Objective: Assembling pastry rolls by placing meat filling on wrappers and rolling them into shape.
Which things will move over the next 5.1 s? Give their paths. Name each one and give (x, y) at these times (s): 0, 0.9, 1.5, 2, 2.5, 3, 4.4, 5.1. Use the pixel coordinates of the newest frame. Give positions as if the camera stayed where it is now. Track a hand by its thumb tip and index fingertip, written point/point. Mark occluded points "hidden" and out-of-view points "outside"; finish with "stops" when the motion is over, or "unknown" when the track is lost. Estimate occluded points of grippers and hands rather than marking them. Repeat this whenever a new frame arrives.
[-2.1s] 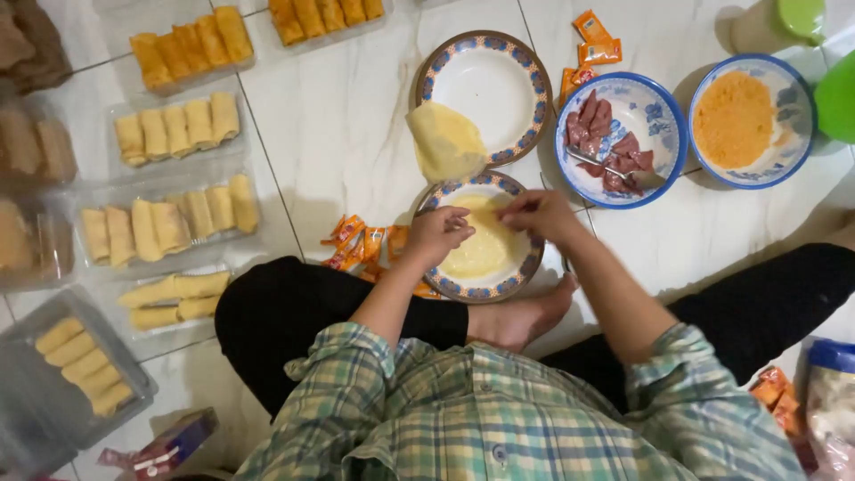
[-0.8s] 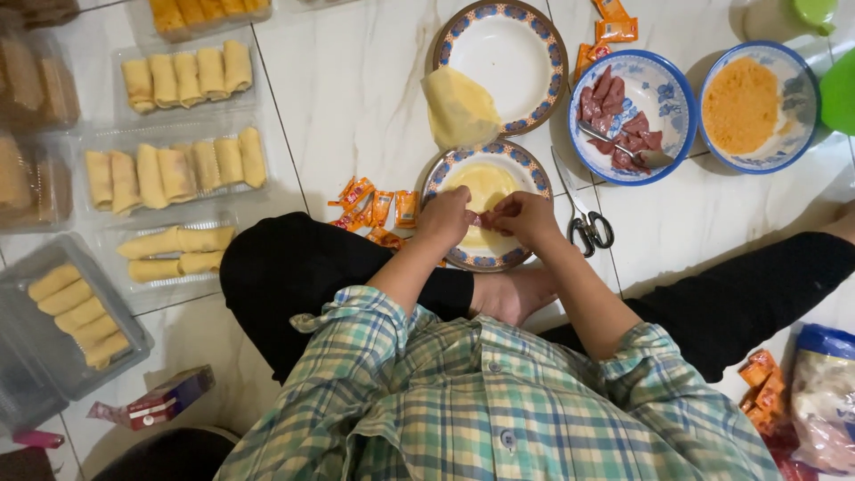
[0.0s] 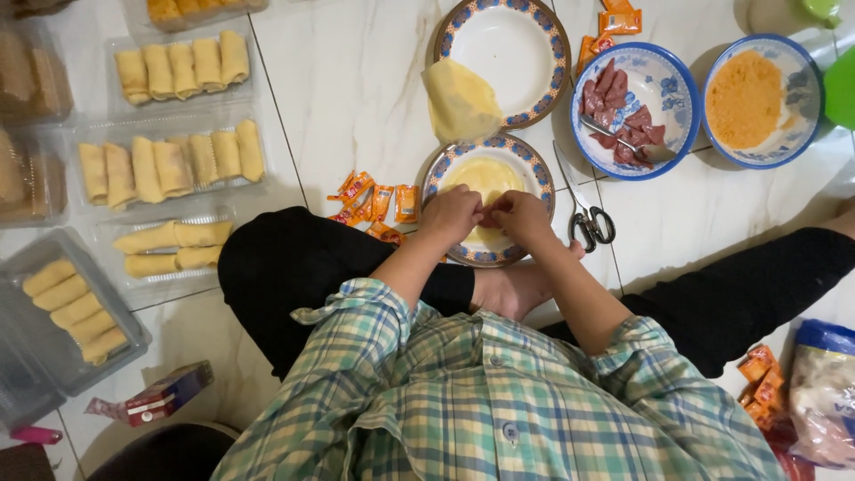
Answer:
orange sauce sachet: (406, 203) (406, 203) (406, 203) (406, 203) (407, 196) (453, 193) (487, 217) (499, 220)
left hand: (480, 218)/(476, 214) (483, 214)/(474, 213) (455, 193)/(455, 184) (395, 198)/(386, 179) (397, 206)/(388, 190) (457, 208)/(447, 197) (438, 184)/(438, 172) (439, 186)/(440, 175)
right hand: (490, 218)/(491, 210) (514, 207)/(513, 201) (514, 205)/(513, 199) (541, 199)/(538, 193) (533, 207)/(531, 200) (490, 219)/(490, 191) (489, 234)/(501, 238) (500, 225)/(507, 248)

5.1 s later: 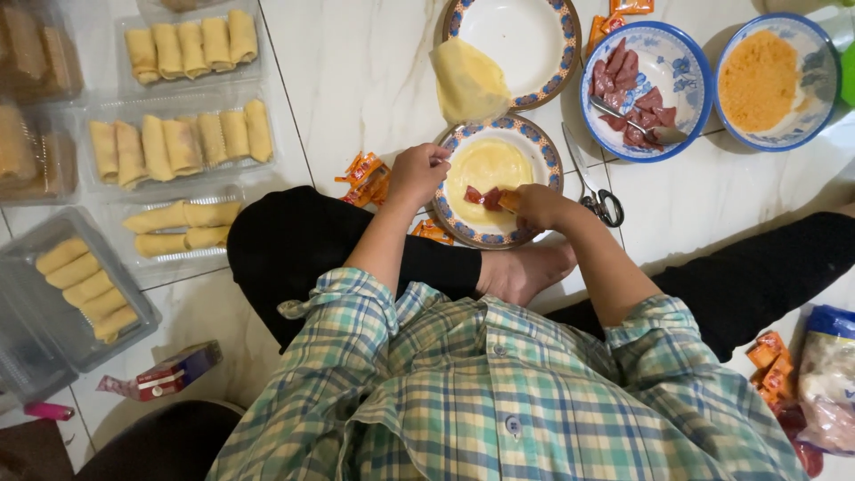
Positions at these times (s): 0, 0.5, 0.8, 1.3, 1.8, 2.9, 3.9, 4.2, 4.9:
orange sauce sachet: (508, 200) (509, 202) (510, 196) (517, 193) (509, 187) (510, 192) hidden hidden (507, 177)
right hand: (508, 207)/(515, 230) (513, 213)/(518, 210) (511, 202)/(521, 208) (523, 201)/(526, 205) (515, 191)/(522, 198) (517, 196)/(525, 199) (517, 193)/(527, 195) (523, 191)/(524, 192) (513, 185)/(504, 178)

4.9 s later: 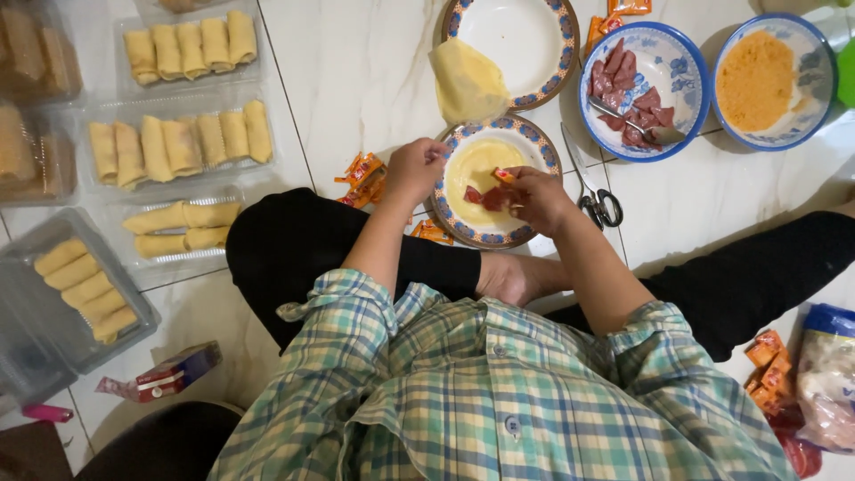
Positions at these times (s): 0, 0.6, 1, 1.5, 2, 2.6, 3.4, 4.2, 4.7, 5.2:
yellow pastry wrapper: (485, 176) (485, 176) (485, 176) (494, 177) (494, 174) (494, 169) (497, 169) (496, 173) (494, 166) (499, 162)
orange sauce sachet: (505, 176) (402, 197) hidden hidden hidden hidden hidden hidden hidden hidden
left hand: (443, 162)/(446, 151) (378, 128)/(375, 105) (468, 187)/(475, 171) (473, 226)/(473, 218) (474, 211)/(473, 207) (489, 199)/(489, 201) (478, 198)/(475, 199) (464, 188)/(457, 191) (486, 200)/(485, 193) (492, 197)/(485, 197)
right hand: (511, 184)/(502, 177) (420, 197)/(421, 177) (522, 205)/(523, 196) (508, 212)/(506, 203) (520, 197)/(522, 193) (517, 187)/(521, 184) (512, 208)/(503, 192) (531, 194)/(535, 190) (508, 195)/(508, 195) (503, 197)/(500, 192)

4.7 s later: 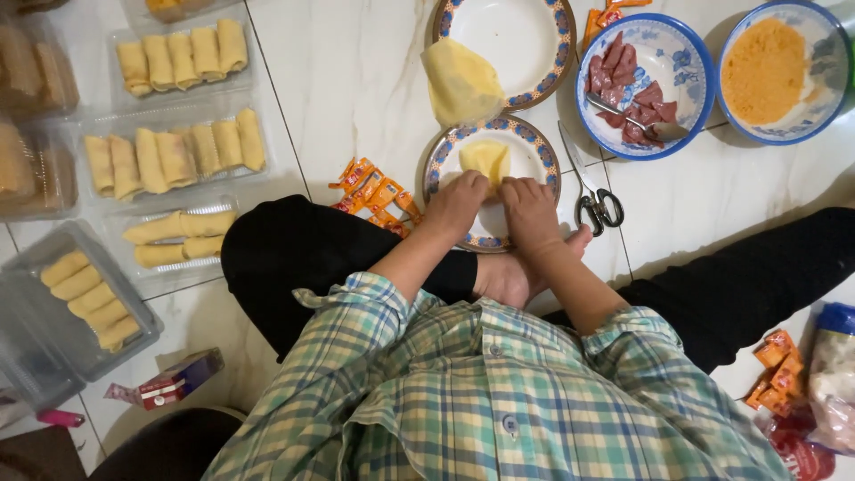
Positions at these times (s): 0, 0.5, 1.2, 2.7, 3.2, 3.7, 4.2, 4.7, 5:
yellow pastry wrapper: (485, 167) (491, 163) (492, 163) (485, 157) (486, 151) (479, 149) (473, 153) (485, 177) (481, 194)
left hand: (482, 199)/(481, 192) (489, 195)/(481, 196) (483, 187)/(489, 174) (478, 176)/(471, 169) (475, 160)/(462, 147) (476, 170)/(469, 183) (480, 157)/(471, 155) (491, 167)/(486, 164) (491, 184)/(491, 178)
right hand: (505, 193)/(505, 193) (500, 195)/(497, 190) (508, 190)/(503, 182) (504, 168)/(497, 160) (493, 167)/(495, 168) (491, 151)/(493, 149) (485, 168)/(488, 161) (514, 166)/(508, 156) (492, 183)/(484, 158)

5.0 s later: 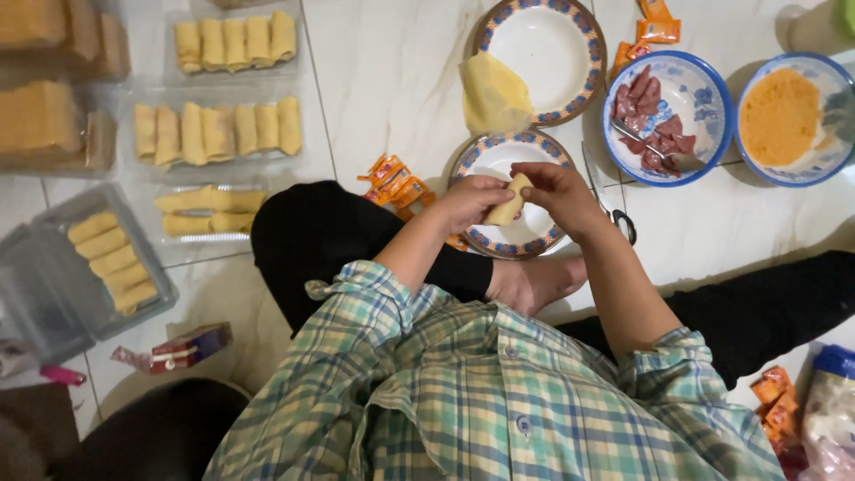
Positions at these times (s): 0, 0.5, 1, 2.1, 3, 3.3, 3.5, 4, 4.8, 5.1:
yellow pastry wrapper: (509, 200) (476, 193) (272, 124) (212, 130) (237, 133) stops
yellow pastry wrapper: (496, 95) (496, 95) (496, 95) (496, 95) (496, 95) (496, 95) (491, 84) (489, 87) (499, 122) (512, 211)
left hand: (519, 193)/(517, 187) (488, 193)/(483, 176) (273, 118)/(264, 111) (233, 129)/(221, 128) (340, 97)/(333, 85) (495, 145)/(499, 106) (509, 150)/(515, 121) (503, 121)/(507, 122) (497, 122)/(486, 112) (506, 195)/(497, 183)
right hand: (521, 191)/(515, 166) (497, 183)/(495, 164) (514, 233)/(508, 220) (515, 238)/(508, 225) (512, 238)/(507, 224) (512, 238)/(506, 228) (509, 241)/(506, 230) (508, 240)/(505, 230) (510, 223)/(506, 210) (545, 195)/(512, 194)

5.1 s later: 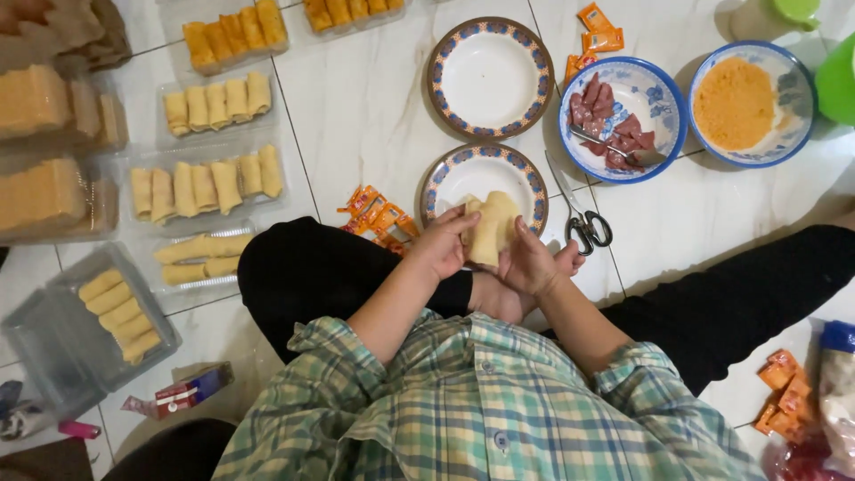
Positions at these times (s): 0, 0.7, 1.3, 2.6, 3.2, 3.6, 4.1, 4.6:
yellow pastry wrapper: (490, 227) (484, 207) (492, 203) (494, 229) (494, 204) (486, 210) stops
left hand: (482, 213)/(475, 202) (465, 221)/(457, 176) (462, 206)/(457, 187) (497, 235)/(502, 211) (469, 225)/(464, 197) (458, 231)/(454, 195) (458, 211)/(453, 192) (465, 201)/(468, 191)
right hand: (513, 208)/(484, 211) (517, 219)/(516, 196) (528, 204)/(515, 190) (506, 223)/(500, 223) (517, 223)/(507, 203) (514, 234)/(508, 215) (569, 208)/(563, 201) (651, 133)/(649, 125)

